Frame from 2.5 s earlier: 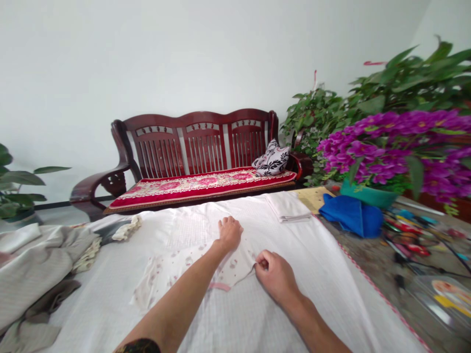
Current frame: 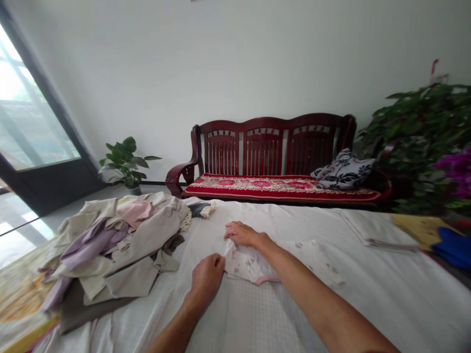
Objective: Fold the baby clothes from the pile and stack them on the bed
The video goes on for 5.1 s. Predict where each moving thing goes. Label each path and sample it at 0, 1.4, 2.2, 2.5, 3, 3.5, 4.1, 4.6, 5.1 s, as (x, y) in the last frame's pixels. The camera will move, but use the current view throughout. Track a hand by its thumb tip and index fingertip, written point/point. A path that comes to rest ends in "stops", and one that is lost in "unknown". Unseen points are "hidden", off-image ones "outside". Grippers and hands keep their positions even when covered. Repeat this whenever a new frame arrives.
white patterned baby shirt with pink collar: (283, 261) (282, 260) (271, 262) (271, 262) (273, 260) (276, 229) (277, 247) stops
left hand: (222, 259)/(221, 271) (220, 261)/(217, 272) (249, 254)/(244, 238) (238, 245)/(239, 235) (234, 241)/(233, 240) (229, 231)/(235, 230) (254, 240)/(263, 237) (257, 243)/(254, 229) (240, 238)/(233, 227)
right hand: (231, 236)/(224, 240) (230, 236)/(228, 236) (287, 254)/(289, 239) (308, 250)/(302, 240) (318, 251)/(312, 246) (329, 240)/(318, 238) (304, 252)/(289, 243) (292, 246)/(293, 233) (297, 245)/(298, 233)

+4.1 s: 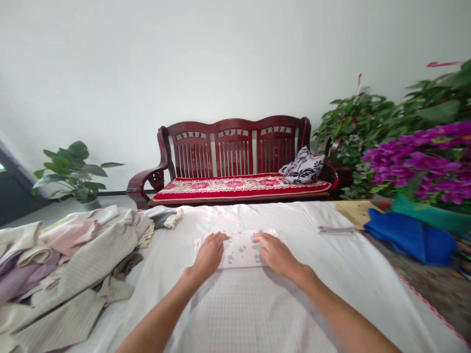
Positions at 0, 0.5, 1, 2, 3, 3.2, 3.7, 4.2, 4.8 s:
white patterned baby shirt with pink collar: (241, 249) (238, 249) (238, 249) (235, 248) (237, 247) (234, 247) (233, 244) (246, 248) (250, 244)
left hand: (219, 245)/(228, 241) (224, 247)/(221, 233) (207, 245)/(201, 234) (203, 239)/(198, 234) (211, 239)/(212, 238) (210, 238)/(211, 238) (218, 232)/(219, 232) (247, 228)/(241, 230) (242, 243)/(240, 227)
right hand: (265, 250)/(252, 243) (257, 244)/(258, 231) (261, 243)/(263, 230) (261, 243)/(263, 230) (251, 246)/(250, 232) (234, 249)/(235, 235) (233, 250)/(234, 235) (250, 234)/(241, 233) (254, 242)/(250, 234)

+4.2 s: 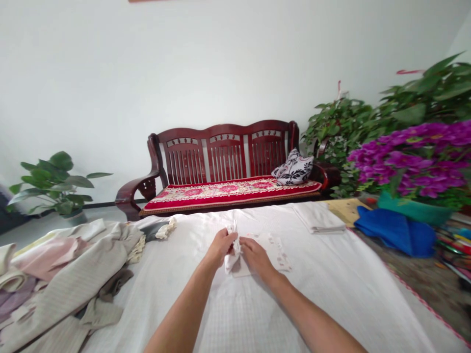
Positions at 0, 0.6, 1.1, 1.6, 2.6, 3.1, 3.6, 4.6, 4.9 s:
white patterned baby shirt with pink collar: (241, 254) (246, 250) (247, 246) (256, 250) (261, 250) (259, 253) (261, 252) (251, 260) (252, 259)
left hand: (242, 234)/(237, 236) (238, 249)/(235, 233) (234, 265)/(232, 239) (239, 271)/(245, 245) (259, 271)/(257, 251) (240, 250)/(240, 240) (246, 246)/(246, 244) (238, 259)/(239, 245) (247, 271)/(245, 249)
right hand: (245, 239)/(237, 239) (250, 247)/(245, 239) (253, 241)/(249, 229) (269, 248)/(263, 231) (279, 249)/(272, 231) (282, 251)/(279, 235) (277, 250)/(278, 247) (277, 248)/(270, 246) (269, 249)/(267, 237)

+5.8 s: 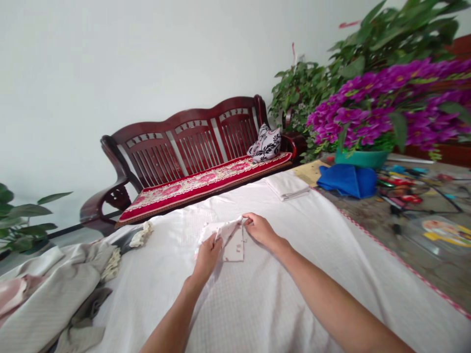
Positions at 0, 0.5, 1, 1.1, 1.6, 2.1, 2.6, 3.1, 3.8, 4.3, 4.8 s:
white patterned baby shirt with pink collar: (229, 239) (228, 238) (213, 228) (213, 229) (210, 240) (213, 244) (214, 242) (220, 237) (217, 232) (207, 230) (212, 266)
left hand: (222, 240)/(227, 240) (223, 254)/(234, 239) (205, 225)/(207, 218) (206, 226)/(208, 218) (204, 219)/(208, 208) (208, 223)/(210, 215) (202, 215)/(207, 214) (216, 244)/(213, 219) (182, 234)/(181, 225) (167, 228)/(169, 230) (168, 270)/(174, 269)
right hand: (247, 226)/(241, 218) (251, 224)/(244, 216) (234, 223)/(230, 209) (231, 226)/(228, 210) (226, 234)/(219, 224) (226, 230)/(219, 222) (229, 224)/(222, 224) (224, 229)/(223, 221) (242, 218)/(245, 215) (237, 218)/(237, 218) (253, 246)/(244, 247)

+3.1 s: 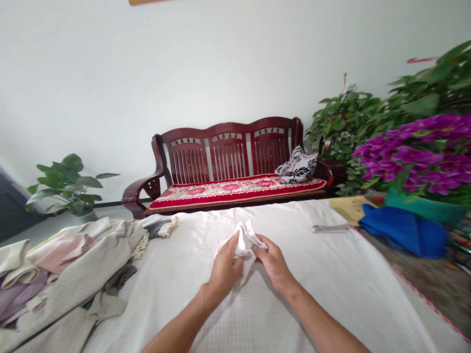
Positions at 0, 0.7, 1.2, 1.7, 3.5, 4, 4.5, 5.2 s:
white patterned baby shirt with pink collar: (244, 251) (237, 245) (229, 240) (230, 279) (232, 276) (230, 277) (226, 279) (231, 279)
left hand: (238, 257)/(239, 231) (204, 236)/(203, 227) (193, 227)/(194, 229) (188, 269)/(192, 269) (162, 243)/(159, 245) unknown
right hand: (251, 244)/(248, 236) (265, 238)/(268, 236) (263, 237)/(262, 237) (276, 272)/(266, 271) (325, 246)/(327, 233) (265, 257)/(254, 255) (248, 242)/(242, 242) (253, 240)/(248, 232)

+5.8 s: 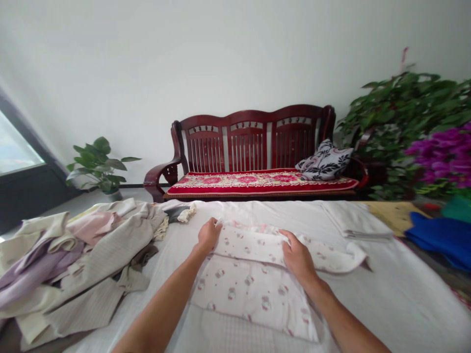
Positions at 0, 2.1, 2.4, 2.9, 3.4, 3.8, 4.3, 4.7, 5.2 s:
left hand: (219, 224)/(217, 225) (299, 269)/(298, 255) (239, 216)/(253, 222) (232, 240)/(237, 225) (223, 238)/(231, 227) (220, 237)/(223, 227) (217, 233)/(220, 225) (215, 232)/(216, 220) (219, 227)/(217, 215)
right hand: (286, 241)/(279, 231) (338, 244)/(335, 239) (276, 264)/(270, 259) (299, 242)/(292, 234) (287, 243)/(283, 233) (290, 246)/(284, 233) (292, 241)/(284, 233) (283, 233)/(278, 232) (283, 234)/(281, 233)

